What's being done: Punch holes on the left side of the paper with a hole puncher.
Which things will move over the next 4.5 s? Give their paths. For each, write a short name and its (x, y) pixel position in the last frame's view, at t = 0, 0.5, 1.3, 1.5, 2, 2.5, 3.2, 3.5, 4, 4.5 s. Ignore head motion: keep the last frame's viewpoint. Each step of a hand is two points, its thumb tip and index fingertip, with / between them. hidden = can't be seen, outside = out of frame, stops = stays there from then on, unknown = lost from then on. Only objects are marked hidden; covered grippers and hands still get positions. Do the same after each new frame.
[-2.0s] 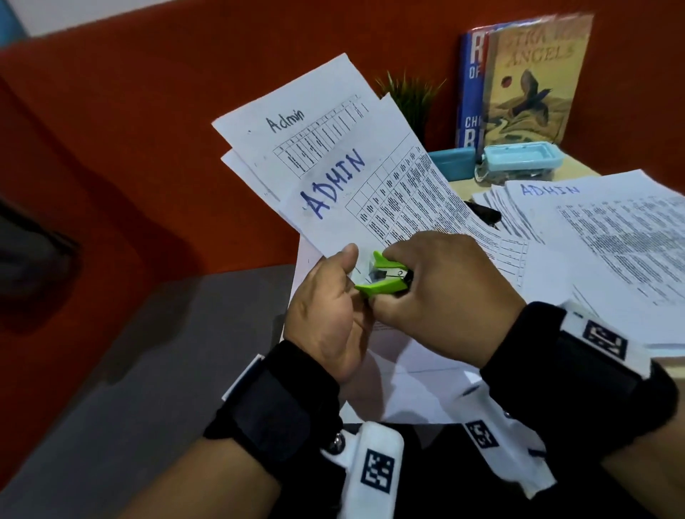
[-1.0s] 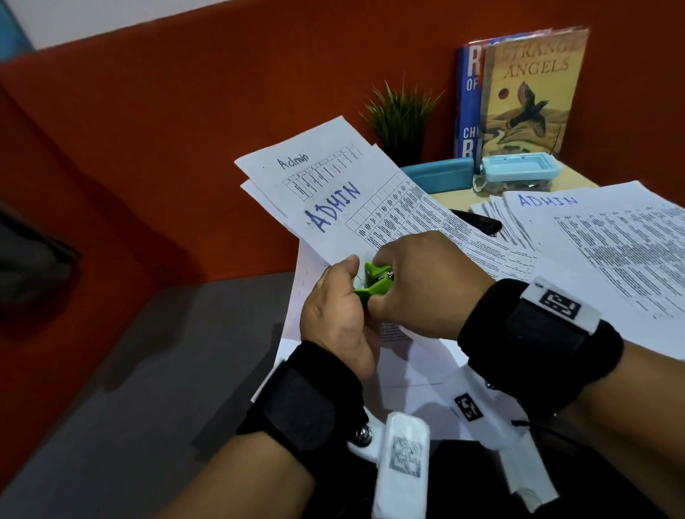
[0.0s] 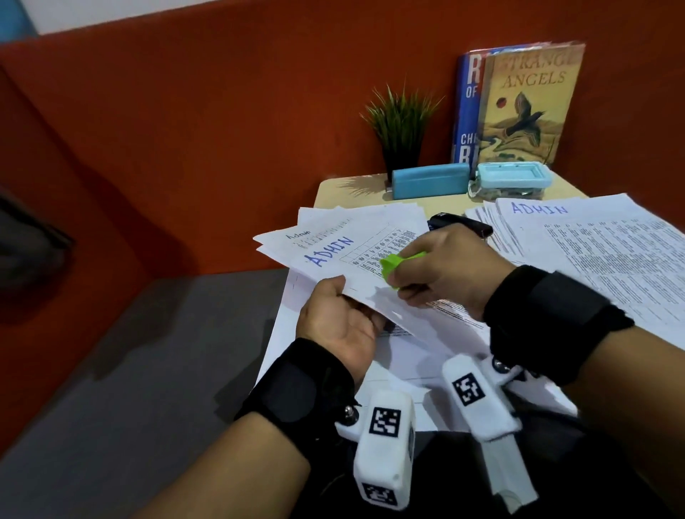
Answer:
papers marked ADMIN in blue: (380, 255) (360, 235) (367, 236) (367, 235) (367, 239) (349, 248) (391, 255) (401, 246) (394, 232) (394, 234)
green staple remover: (397, 264) (364, 288) (379, 281) (377, 281) (380, 278) (370, 284) (421, 283) (426, 298) (417, 293) (414, 291)
left hand: (351, 276)/(372, 262) (345, 271)/(366, 264) (348, 273)/(370, 256) (346, 271)/(370, 259) (357, 277)/(372, 270) (355, 284)/(372, 267) (389, 299)/(405, 288) (389, 286)/(410, 282) (389, 280)/(395, 276) (390, 285)/(400, 282)
right hand: (390, 285)/(397, 277) (350, 317)/(336, 285) (364, 302)/(394, 288) (364, 304)/(392, 292) (362, 293)/(367, 281) (352, 303)/(346, 280) (408, 305)/(407, 284) (414, 326)/(418, 303) (407, 317)/(439, 305) (403, 308)/(406, 288)

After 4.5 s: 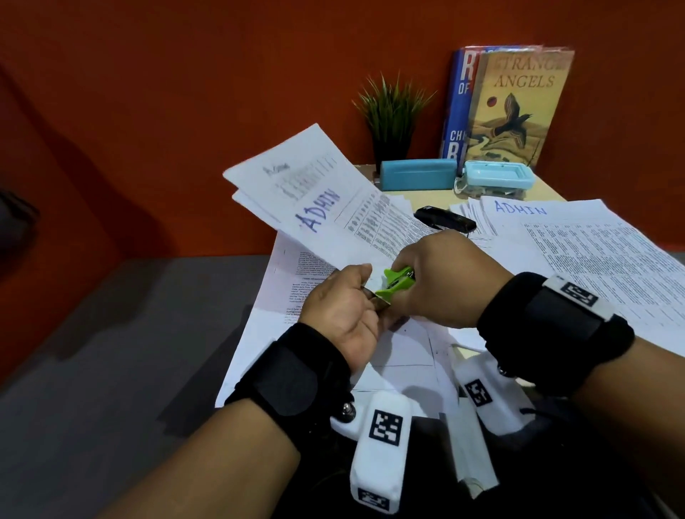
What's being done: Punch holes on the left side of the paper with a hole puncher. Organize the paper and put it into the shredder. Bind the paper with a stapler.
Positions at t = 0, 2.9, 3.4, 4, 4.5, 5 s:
papers marked ADMIN in blue: (380, 223) hidden hidden (378, 259) (417, 266) (418, 266)
green staple remover: (396, 282) hidden (356, 282) (398, 284) (567, 265) (579, 264)

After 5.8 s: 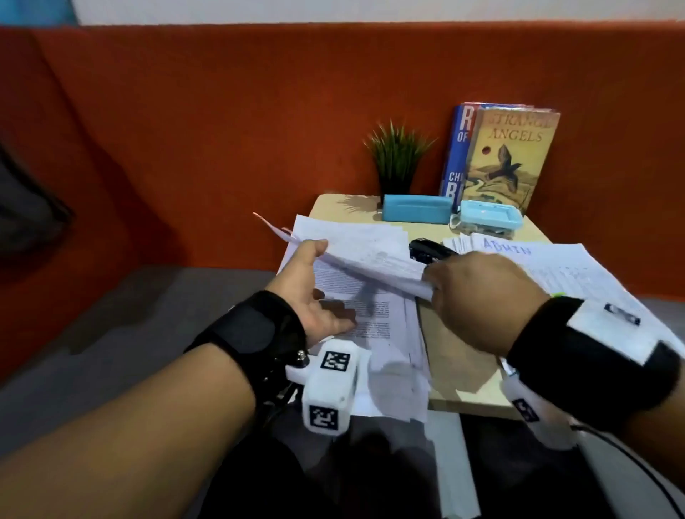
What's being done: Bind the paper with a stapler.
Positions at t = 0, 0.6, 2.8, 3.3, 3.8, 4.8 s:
papers marked ADMIN in blue: (369, 265) (386, 93) (309, 184) (319, 160) (361, 142) hidden
black stapler: (430, 251) hidden (416, 249) (511, 74) (497, 36) (458, 172)
left hand: (338, 251)/(340, 292) (319, 116)/(330, 103) (282, 183)/(280, 182) (282, 170)/(289, 172) (297, 159)/(305, 158) unknown
right hand: (439, 289)/(439, 294) (419, 108)/(464, 97) (415, 246)/(424, 255) (520, 13)/(512, 33) outside (450, 142)/(450, 143)

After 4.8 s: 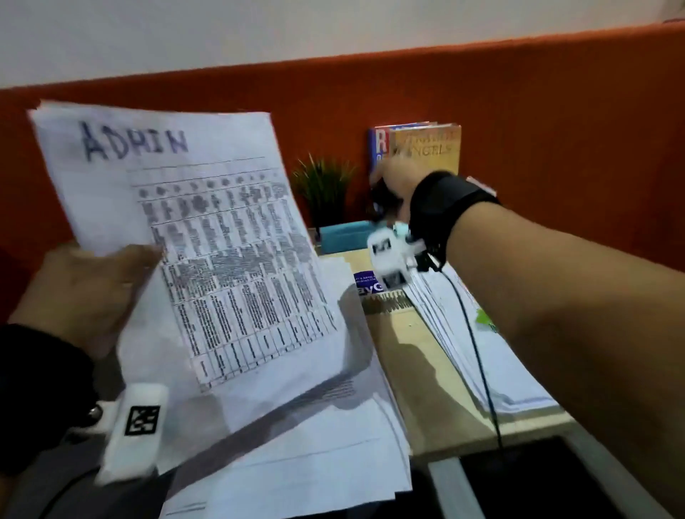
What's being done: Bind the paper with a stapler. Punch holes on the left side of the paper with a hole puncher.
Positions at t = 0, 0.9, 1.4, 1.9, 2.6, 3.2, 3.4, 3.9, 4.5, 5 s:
papers marked ADMIN in blue: hidden (288, 254) (499, 255) (463, 292) (380, 376) stops
green staple remover: (484, 318) (439, 349) (422, 354) (407, 359) (407, 359) (407, 359) (397, 361) (360, 294) (282, 374) (276, 374)
black stapler: (383, 199) hidden hidden (379, 305) (379, 305) (379, 305) (379, 305) hidden hidden hidden
papers marked H.R. in red: (321, 412) (321, 412) (321, 412) (299, 373) (184, 284) (134, 250) (116, 269) (233, 359) (223, 346) (207, 358)
right hand: (368, 174)/(369, 174) (440, 359)/(428, 345) (576, 237)/(542, 252) unknown

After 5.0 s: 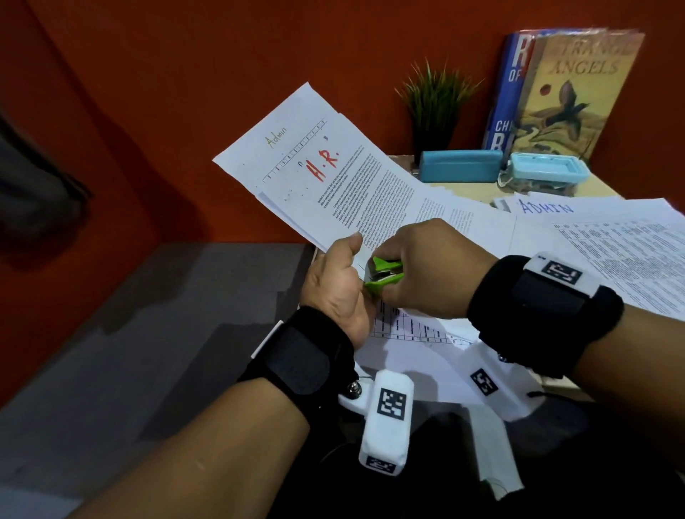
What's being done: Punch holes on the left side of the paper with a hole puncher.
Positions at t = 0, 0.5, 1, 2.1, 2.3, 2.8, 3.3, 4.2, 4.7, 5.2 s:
green staple remover: (383, 274) (374, 272) (375, 269) (377, 235) (381, 232) (360, 246) (371, 258) (362, 272) (374, 258) (357, 245)
papers marked H.R. in red: (380, 209) (366, 211) (356, 235) (348, 241) (346, 239) (337, 234) (337, 235) (338, 237) (350, 240) (330, 236)
left hand: (363, 236)/(366, 235) (362, 246)/(368, 242) (351, 263)/(363, 257) (355, 261)/(363, 252) (349, 258)/(363, 250) (332, 249)/(357, 238) (341, 255)/(363, 241) (346, 260)/(365, 255) (354, 263)/(364, 249) (350, 257)/(368, 243)
right hand: (375, 288)/(384, 282) (367, 287)/(371, 271) (386, 282)/(384, 275) (372, 252)/(363, 222) (375, 252)/(364, 217) (356, 269)/(340, 235) (365, 275)/(355, 247) (354, 283)/(356, 270) (379, 267)/(371, 260) (345, 262)/(340, 236)

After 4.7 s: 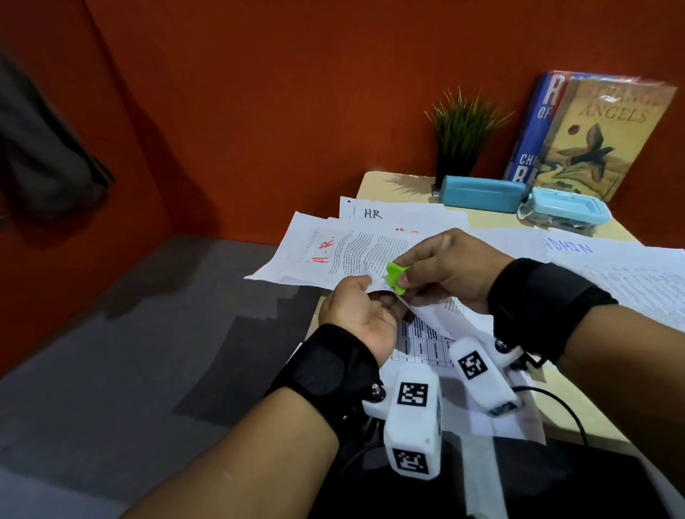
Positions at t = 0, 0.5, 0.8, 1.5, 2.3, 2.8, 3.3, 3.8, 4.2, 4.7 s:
green staple remover: (397, 277) (383, 263) (382, 288) (386, 282) (386, 282) (396, 251) (397, 274) (384, 280) (396, 268) (389, 273)
papers marked H.R. in red: (375, 257) (357, 252) (344, 252) (337, 254) (333, 256) (354, 257) (352, 252) (341, 256) (349, 256) (372, 267)
left hand: (374, 279)/(384, 266) (371, 274)/(392, 262) (358, 267)/(385, 270) (371, 273)/(389, 269) (369, 270)/(387, 274) (376, 273)/(391, 258) (375, 270)/(392, 268) (375, 274)/(386, 279) (376, 279)/(394, 272) (374, 279)/(413, 289)
right hand: (401, 286)/(394, 279) (371, 279)/(366, 252) (378, 310)/(353, 274) (390, 297)/(362, 265) (369, 264)/(378, 283) (395, 254)/(401, 255) (387, 292)/(383, 263) (379, 293)/(382, 272) (391, 277)/(391, 265) (383, 285)/(377, 272)

